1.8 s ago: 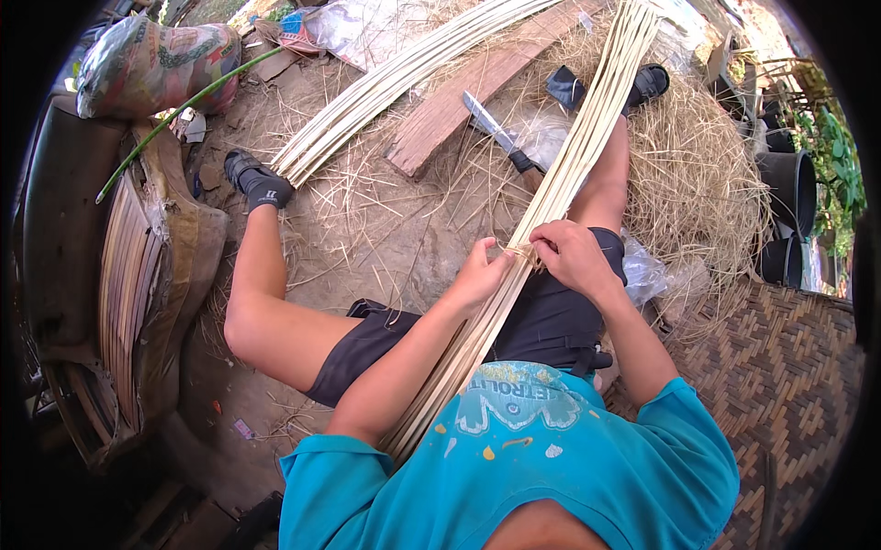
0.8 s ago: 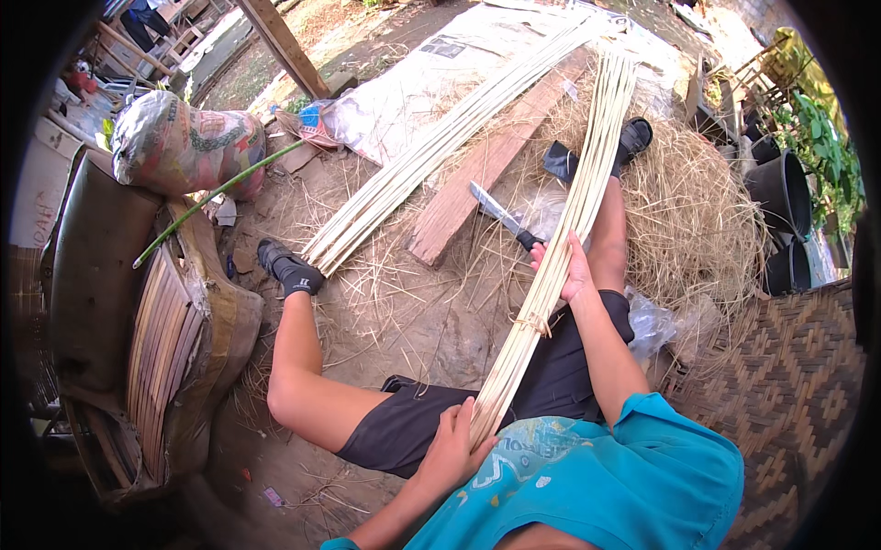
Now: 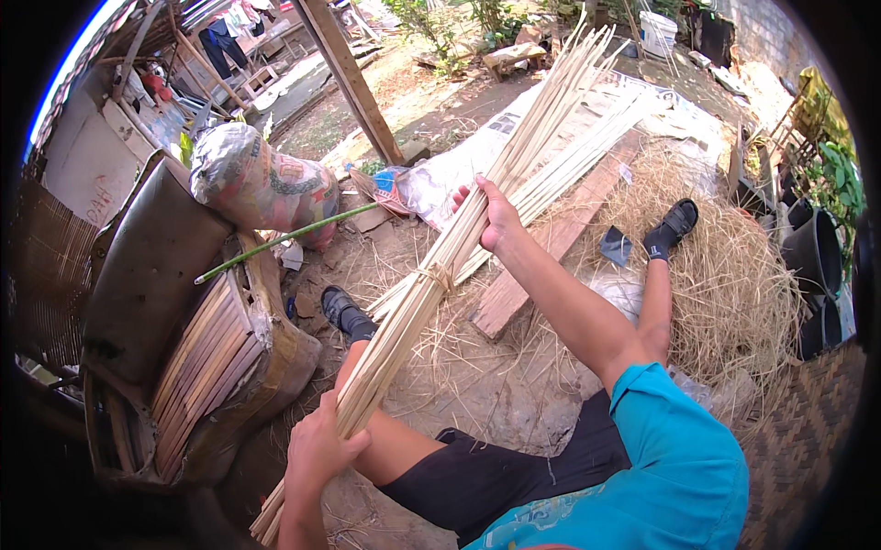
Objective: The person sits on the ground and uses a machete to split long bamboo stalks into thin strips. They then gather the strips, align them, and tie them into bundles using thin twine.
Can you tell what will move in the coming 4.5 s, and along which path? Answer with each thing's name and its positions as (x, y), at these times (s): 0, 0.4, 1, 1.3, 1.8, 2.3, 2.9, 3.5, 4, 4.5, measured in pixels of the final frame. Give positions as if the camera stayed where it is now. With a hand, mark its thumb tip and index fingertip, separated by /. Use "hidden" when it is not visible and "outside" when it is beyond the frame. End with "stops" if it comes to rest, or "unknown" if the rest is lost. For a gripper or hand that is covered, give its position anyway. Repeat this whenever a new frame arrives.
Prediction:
bundle of bamboo strips: (449, 257) (346, 270) (350, 260) (425, 331) (513, 335) (498, 334) (506, 343) (504, 347) (502, 352) (498, 363)
thin bamboo twine: hidden hidden hidden hidden hidden hidden hidden (612, 319) (584, 318) (575, 420)
left hand: (364, 431)/(337, 399) (289, 332)/(277, 315) (273, 350)/(255, 336) (381, 462)/(352, 450) (471, 444)/(468, 450) (485, 408)/(476, 402) (493, 413)/(487, 416) (495, 411)/(489, 413) stops
right hand: (481, 177)/(473, 184) (455, 226)/(450, 237) (566, 269)/(555, 277) (459, 310)/(428, 323) (491, 364)/(480, 371) (489, 432)/(475, 431) (585, 349)/(584, 349) (623, 328)/(619, 319) (593, 305)/(586, 305) (564, 410)/(571, 413)

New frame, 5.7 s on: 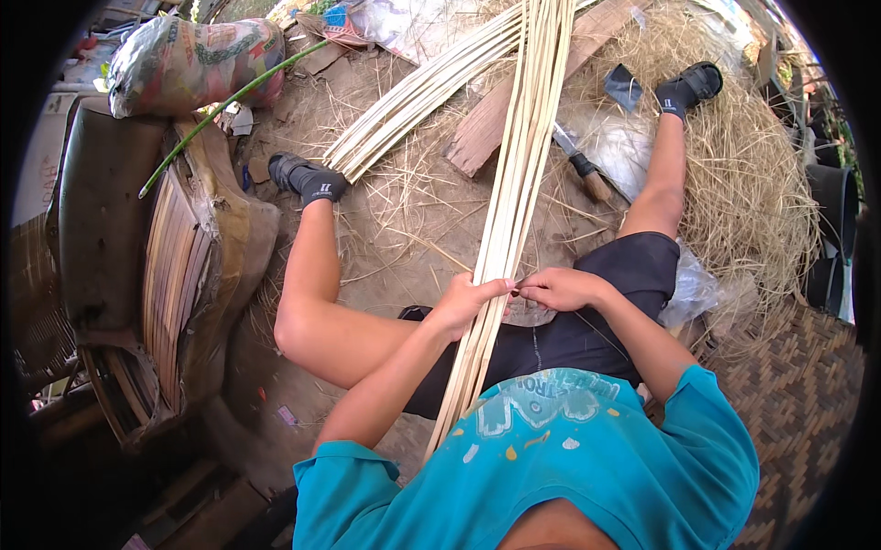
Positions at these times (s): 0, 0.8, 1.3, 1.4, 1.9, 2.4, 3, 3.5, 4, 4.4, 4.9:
bundle of bamboo strips: (504, 227) (489, 228) (506, 179) (511, 170) (522, 148) (525, 134) (524, 140) (521, 155) (514, 187) (506, 219) (507, 218)
thin bamboo twine: (512, 289) (535, 260) hidden hidden hidden hidden hidden hidden hidden hidden hidden
thin bamboo twine: hidden hidden hidden hidden hidden hidden (846, 231) (729, 220) (591, 237) (509, 285) (547, 293)
left hand: (512, 285)/(510, 285) (492, 278)/(490, 278) (493, 278)/(487, 277) (491, 278)/(484, 277) (486, 276)/(476, 273) (484, 276)/(478, 273) (490, 279)/(484, 275) (493, 278)/(487, 274) (506, 278)/(495, 270) (509, 273)/(501, 267) (510, 269)/(500, 269)
right hand: (521, 288)/(522, 296) (563, 194)/(568, 186) (508, 235)/(507, 235) (515, 207)/(515, 208) (711, 200)/(709, 191) (726, 207)/(725, 210) (848, 239)/(842, 231) (743, 217)/(730, 213) (593, 215)/(580, 232) (515, 259)/(509, 265) (566, 266)/(540, 284)

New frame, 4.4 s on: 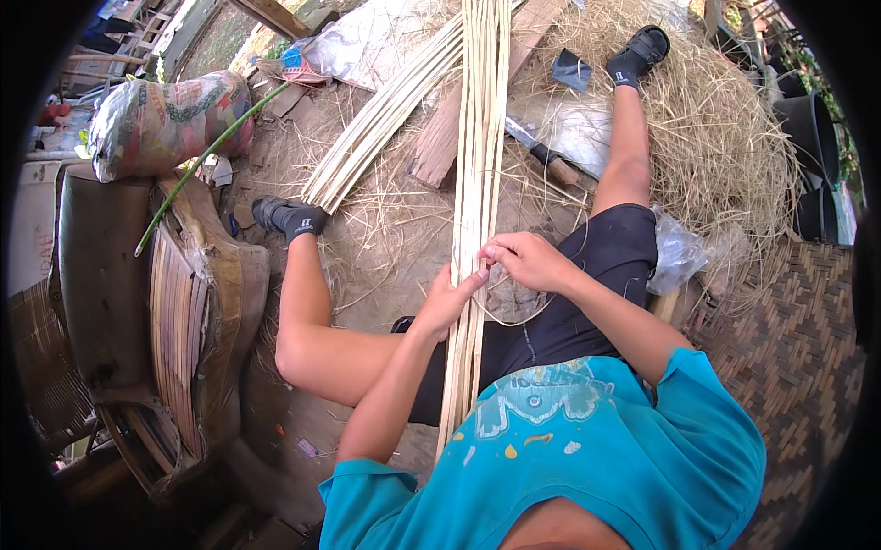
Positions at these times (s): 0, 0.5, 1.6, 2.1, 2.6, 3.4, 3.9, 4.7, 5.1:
bundle of bamboo strips: (475, 220) (475, 219) (482, 217) (482, 221) (482, 219) (488, 221) (483, 223) (490, 228) (492, 228)
thin bamboo twine: (487, 282) (524, 282) (514, 290) (505, 277) (499, 279) (480, 272) (502, 278) stops
left hand: (486, 271)/(479, 267) (485, 266)/(479, 269) (492, 277)/(493, 276) (496, 278)/(491, 274) (494, 277)/(496, 276) (493, 281)/(494, 272) (494, 277)/(498, 287) (506, 280)/(506, 282) (505, 281)/(504, 282)
right hand: (488, 256)/(485, 263) (537, 253)/(516, 275) (480, 268)/(477, 283) (500, 278)/(509, 281) (501, 268)/(509, 288) (477, 278)/(472, 277) (544, 253)/(540, 248) (526, 288)/(538, 289) (521, 283)/(525, 294)

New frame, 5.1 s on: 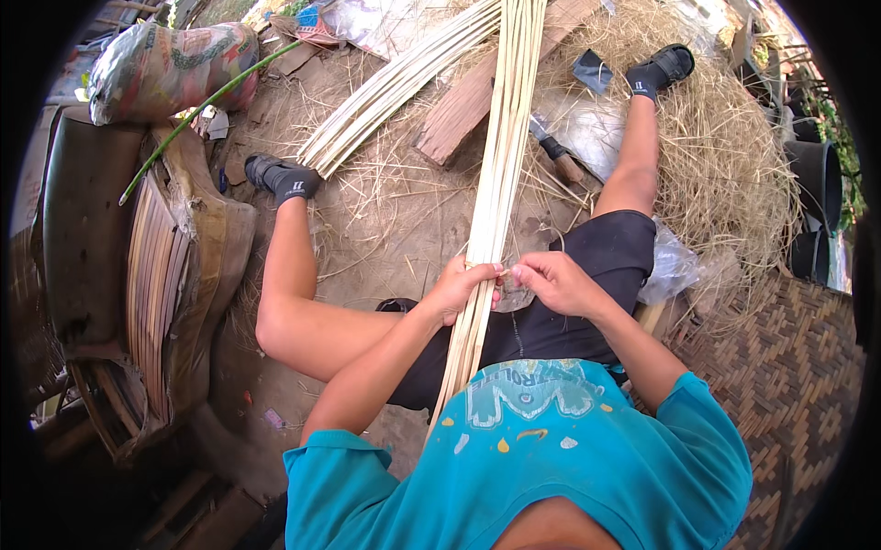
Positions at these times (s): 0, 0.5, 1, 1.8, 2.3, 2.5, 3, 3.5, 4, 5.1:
thin bamboo twine: (501, 271) (497, 266) (487, 269) (474, 262) (484, 270) stops
left hand: (499, 268)/(498, 270) (498, 263)/(499, 267) (485, 254)/(473, 235) (480, 266)/(491, 268) (477, 261)/(481, 260) (483, 275)/(478, 260) stops
right hand: (518, 273)/(519, 284) (513, 265)/(512, 268) (498, 286)/(503, 280) (482, 260)/(477, 255) (496, 276)/(497, 275) (502, 262)/(501, 258) (501, 258)/(496, 252) (493, 261)/(492, 254) stops

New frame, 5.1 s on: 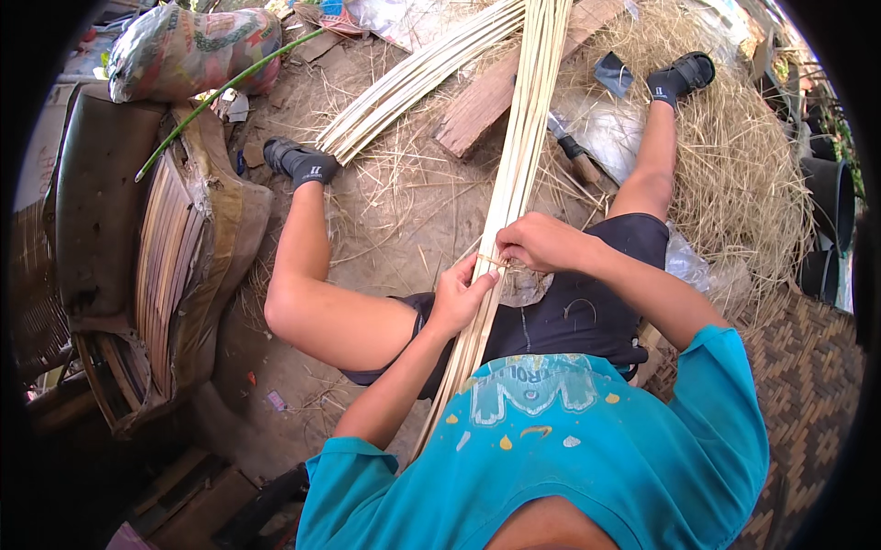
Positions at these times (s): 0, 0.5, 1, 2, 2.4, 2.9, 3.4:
bundle of bamboo strips: (507, 206) (513, 181) (511, 186) (337, 116) (287, 70) (268, 74) (268, 74)
thin bamboo twine: (493, 261) (492, 259) (490, 260) (289, 166) (200, 150) stops
left hand: (495, 274)/(497, 253) (490, 268)/(468, 245) (498, 309)/(473, 273) (247, 256)/(245, 194) (181, 200)/(159, 179) (271, 255)/(284, 244) (276, 248)/(281, 234)
right hand: (508, 257)/(507, 252) (509, 261)/(506, 246) (505, 258)/(503, 252) (411, 121)/(414, 113) (600, 158)/(588, 161) (710, 226)/(702, 222) (711, 204)/(699, 200)

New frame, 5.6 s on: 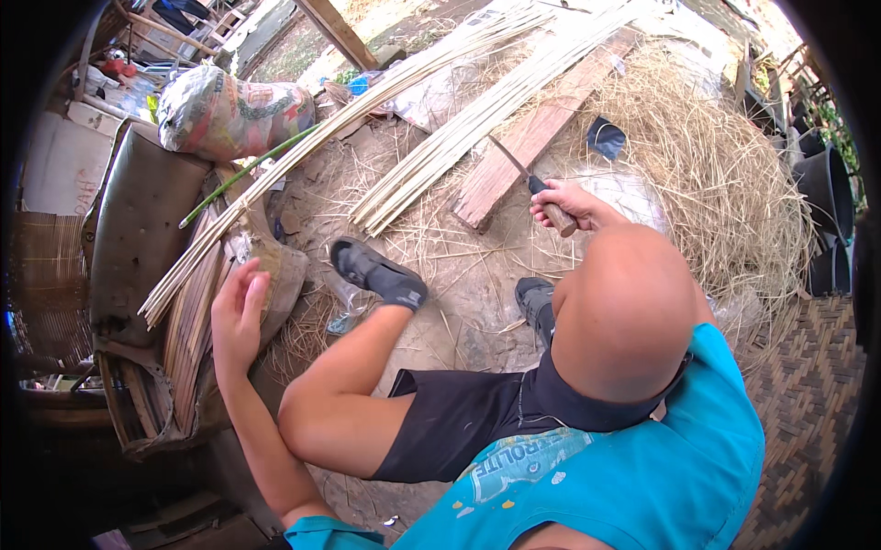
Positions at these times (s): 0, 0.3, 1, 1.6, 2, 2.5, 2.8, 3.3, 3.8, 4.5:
machete with wooden handle: (527, 176) (530, 206) (526, 241) (488, 259) (518, 169) (488, 221) (511, 173) (497, 214) (507, 180) (547, 205)
single bamboo strip: hidden hidden hidden (516, 100) (537, 138) stops
left hand: (261, 283)/(261, 266) (352, 179)/(347, 169) (435, 146)/(432, 149) (508, 112)/(510, 123) (541, 140)/(541, 144) (546, 125)/(543, 137) (543, 126)/(544, 138) (552, 128)/(546, 139) (553, 130)/(545, 139) (493, 167)/(482, 165)
right hand: (536, 198)/(537, 195) (530, 219)/(527, 221) (526, 255)/(523, 247) (504, 266)/(496, 250) (531, 205)/(535, 203) (513, 245)/(512, 241) (511, 231)/(511, 222) (521, 238)/(519, 236) (510, 255)/(507, 239) (544, 221)/(546, 211)

